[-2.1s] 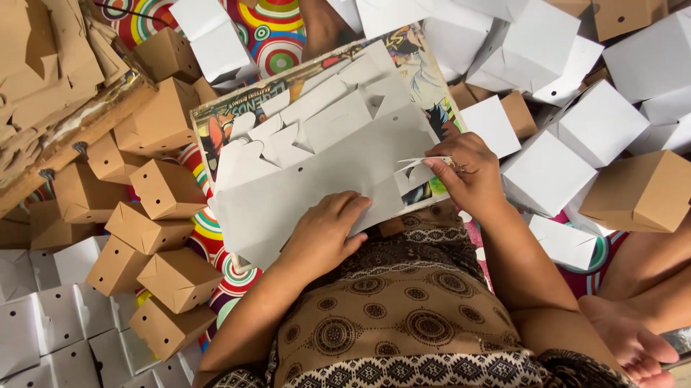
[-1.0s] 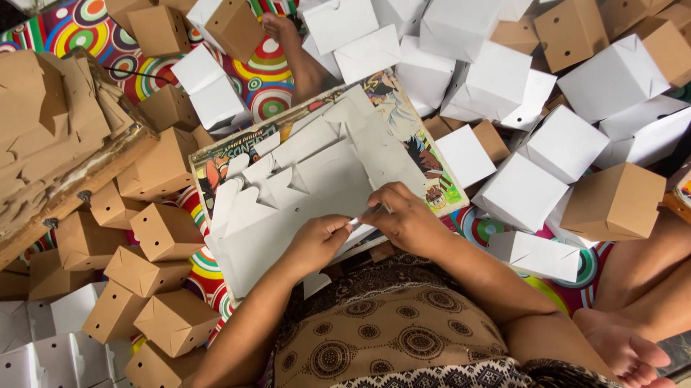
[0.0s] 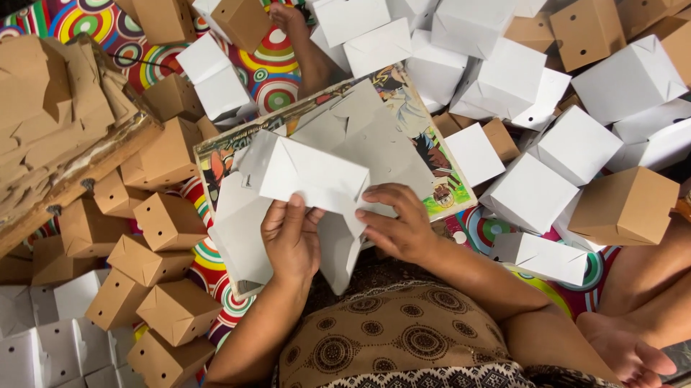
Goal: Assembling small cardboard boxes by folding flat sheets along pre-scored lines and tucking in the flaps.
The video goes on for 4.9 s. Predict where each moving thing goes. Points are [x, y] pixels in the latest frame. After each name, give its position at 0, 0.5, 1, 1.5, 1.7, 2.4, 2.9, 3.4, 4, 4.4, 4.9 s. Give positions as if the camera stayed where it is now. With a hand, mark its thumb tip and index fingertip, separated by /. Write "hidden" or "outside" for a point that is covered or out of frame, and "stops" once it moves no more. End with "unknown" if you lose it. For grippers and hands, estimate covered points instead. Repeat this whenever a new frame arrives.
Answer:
white cardboard box blank: [315, 194] [317, 205] [334, 186] [357, 183] [361, 180] [354, 196] [360, 200] [377, 194] [323, 200] [302, 179] [312, 190]
left hand: [295, 201]/[294, 185] [332, 215]/[320, 201] [354, 235]/[346, 192] [344, 256]/[347, 225] [350, 250]/[355, 229] [350, 234]/[351, 239] [350, 234]/[373, 223] [347, 222]/[362, 217] [351, 213]/[349, 204] [310, 186]/[318, 189] [328, 190]/[325, 184]
right hand: [363, 228]/[357, 213] [363, 206]/[355, 206] [370, 161]/[363, 148] [362, 136]/[363, 134] [380, 114]/[374, 118] [414, 202]/[391, 190] [393, 205]/[383, 197] [408, 182]/[409, 183] [376, 214]/[366, 213] [354, 223]/[365, 200] [367, 201]/[358, 207]

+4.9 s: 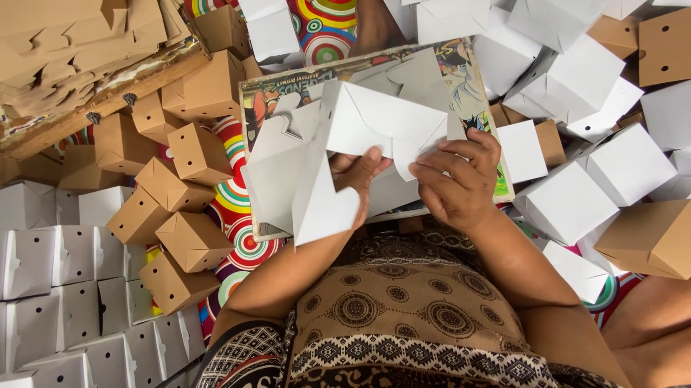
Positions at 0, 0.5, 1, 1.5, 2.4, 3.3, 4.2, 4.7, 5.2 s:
white cardboard box blank: [362, 145] [370, 148] [377, 131] [379, 141] [362, 171] [402, 158] stops
left hand: [377, 150]/[374, 144] [385, 152]/[384, 152] [373, 144]/[373, 147] [383, 163]/[379, 143] [413, 162]/[407, 168] [348, 170]/[339, 142] [362, 163]/[364, 163] [359, 175]/[348, 141] [359, 165]/[363, 146]
right hand: [420, 167]/[409, 172] [422, 163]/[415, 161] [423, 172]/[420, 166] [443, 168]/[435, 156] [397, 182]/[408, 126] [455, 138]/[454, 128] [438, 149]/[442, 165] [439, 153]/[437, 157] [427, 151]/[432, 148]

